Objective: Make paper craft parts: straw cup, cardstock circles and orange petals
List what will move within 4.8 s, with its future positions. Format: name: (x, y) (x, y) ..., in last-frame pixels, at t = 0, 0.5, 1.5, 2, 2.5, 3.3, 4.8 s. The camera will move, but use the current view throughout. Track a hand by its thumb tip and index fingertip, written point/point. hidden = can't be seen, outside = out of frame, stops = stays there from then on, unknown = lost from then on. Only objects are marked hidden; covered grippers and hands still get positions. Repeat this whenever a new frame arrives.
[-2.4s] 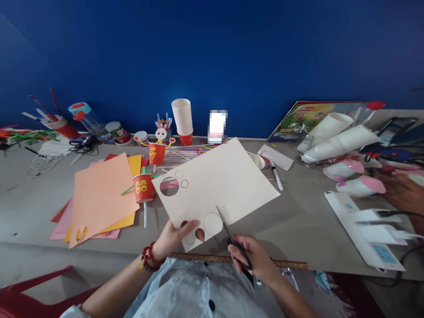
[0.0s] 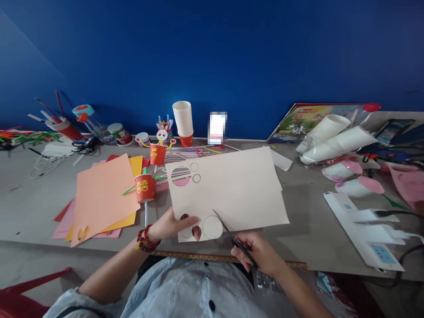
white cardstock sheet with circles: (226, 193) (229, 194) (235, 187) (225, 190) (221, 191) (212, 193) hidden
black-handled scissors: (234, 241) (234, 241) (220, 231) (219, 232) (218, 232) (222, 239) (217, 228)
left hand: (200, 218)/(200, 231) (200, 217)/(200, 228) (205, 209)/(195, 219) (201, 207)/(193, 222) (203, 205)/(191, 220) (206, 213)/(202, 221) unknown
right hand: (225, 250)/(246, 256) (226, 249)/(246, 256) (211, 239)/(221, 251) (210, 240)/(217, 246) (214, 241)/(218, 252) (220, 246)/(217, 261) (211, 237)/(214, 241)

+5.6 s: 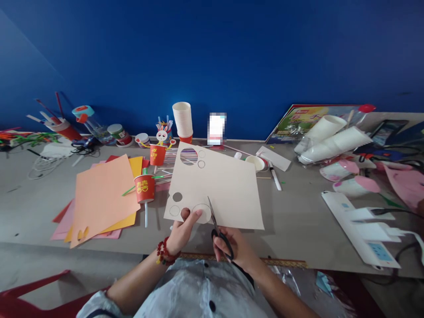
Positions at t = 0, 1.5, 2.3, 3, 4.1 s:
white cardstock sheet with circles: (215, 188) (213, 190) (218, 186) (218, 186) (225, 187)
black-handled scissors: (217, 229) (222, 238) (217, 228) (216, 226) (219, 229)
left hand: (200, 211)/(194, 223) (196, 212)/(183, 221) (198, 213)/(188, 223) (198, 213)/(189, 222) (200, 213)/(199, 216)
right hand: (213, 238)/(217, 249) (220, 253)/(233, 259) (216, 240)/(219, 248) (218, 239)/(221, 247) (215, 242)/(228, 248)

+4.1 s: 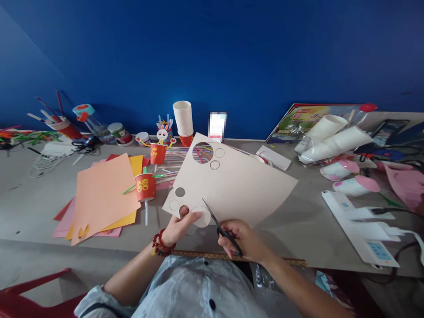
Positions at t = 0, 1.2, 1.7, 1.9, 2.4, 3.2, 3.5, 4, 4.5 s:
black-handled scissors: (219, 227) (224, 229) (225, 229) (224, 227) (220, 225) (221, 219) (221, 219) (225, 223) (223, 217)
left hand: (200, 212)/(200, 215) (202, 211)/(198, 218) (203, 211)/(199, 218) (204, 210)/(197, 212) (200, 204)/(201, 216) (203, 204)/(203, 218) (204, 204)/(204, 217) (200, 199)/(201, 210) (203, 199)/(199, 215)
right hand: (215, 240)/(228, 246) (220, 241)/(237, 245) (221, 239)/(239, 245) (218, 240)/(236, 245) (217, 237)/(222, 244) (221, 236)/(226, 240) (222, 235)/(225, 240) (221, 241)/(232, 243) (219, 226)/(227, 236)

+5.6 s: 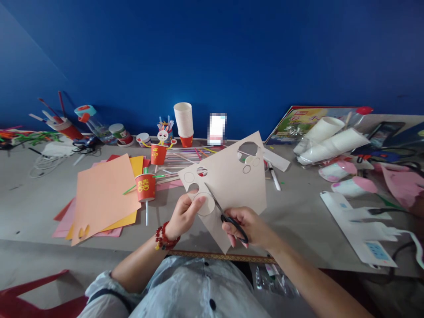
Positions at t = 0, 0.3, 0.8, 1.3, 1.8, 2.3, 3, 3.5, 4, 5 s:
white cardstock sheet with circles: (229, 187) (230, 187) (231, 187) (229, 193) (231, 191) (228, 190) (219, 197) (220, 198) (220, 199) (222, 206)
black-handled scissors: (223, 214) (224, 214) (224, 214) (221, 212) (223, 208) (223, 207) (209, 193) (212, 192) (212, 193) (217, 196)
left hand: (203, 195)/(201, 211) (204, 195)/(202, 211) (204, 197)/(204, 209) (203, 195)/(207, 197) (206, 195)/(207, 201) (204, 193)/(208, 195) (199, 184)/(201, 181) (200, 184)/(203, 182) (201, 184)/(202, 183) (202, 187)/(205, 185)
right hand: (219, 226)/(230, 232) (220, 227)/(230, 231) (222, 224)/(231, 231) (217, 221)/(225, 229) (217, 223)/(227, 226) (218, 217)/(228, 225) (203, 198)/(212, 207) (206, 196)/(216, 205) (207, 198)/(217, 206) (212, 202)/(224, 210)

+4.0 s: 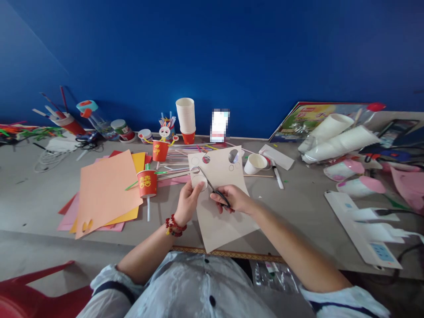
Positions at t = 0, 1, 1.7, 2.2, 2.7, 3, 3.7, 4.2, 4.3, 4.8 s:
white cardstock sheet with circles: (222, 197) (224, 204) stops
right hand: (208, 196)/(218, 204) (214, 199)/(225, 208) (215, 202)/(227, 208) (216, 202)/(228, 207) (216, 202)/(230, 206) (213, 201)/(223, 208) (211, 197)/(223, 202) (213, 198)/(224, 202) stops

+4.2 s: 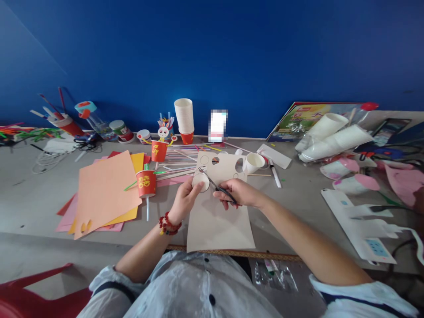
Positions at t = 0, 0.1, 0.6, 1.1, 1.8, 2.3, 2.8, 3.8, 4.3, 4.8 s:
white cardstock sheet with circles: (221, 204) (221, 204) (221, 204) (221, 204) (223, 206) (224, 210) (225, 210) (226, 213) stops
black-handled scissors: (217, 188) (217, 188) (217, 188) (218, 189) (221, 189) (222, 189) (223, 189) (224, 190) stops
left hand: (202, 182)/(205, 183) (202, 182)/(205, 183) (203, 182)/(206, 184) (203, 183)/(205, 184) (203, 183)/(207, 186) (204, 184)/(208, 187) (205, 184)/(208, 187) (206, 186)/(209, 188) (206, 186)/(210, 190) (207, 187)/(211, 192)
right hand: (212, 197)/(222, 200) (212, 197)/(222, 200) (213, 198)/(223, 201) (213, 197)/(224, 202) (216, 197)/(228, 202) (218, 197)/(232, 202) (220, 199)/(236, 199) (220, 200)/(235, 201) (222, 200)/(236, 200) (223, 200)/(240, 200)

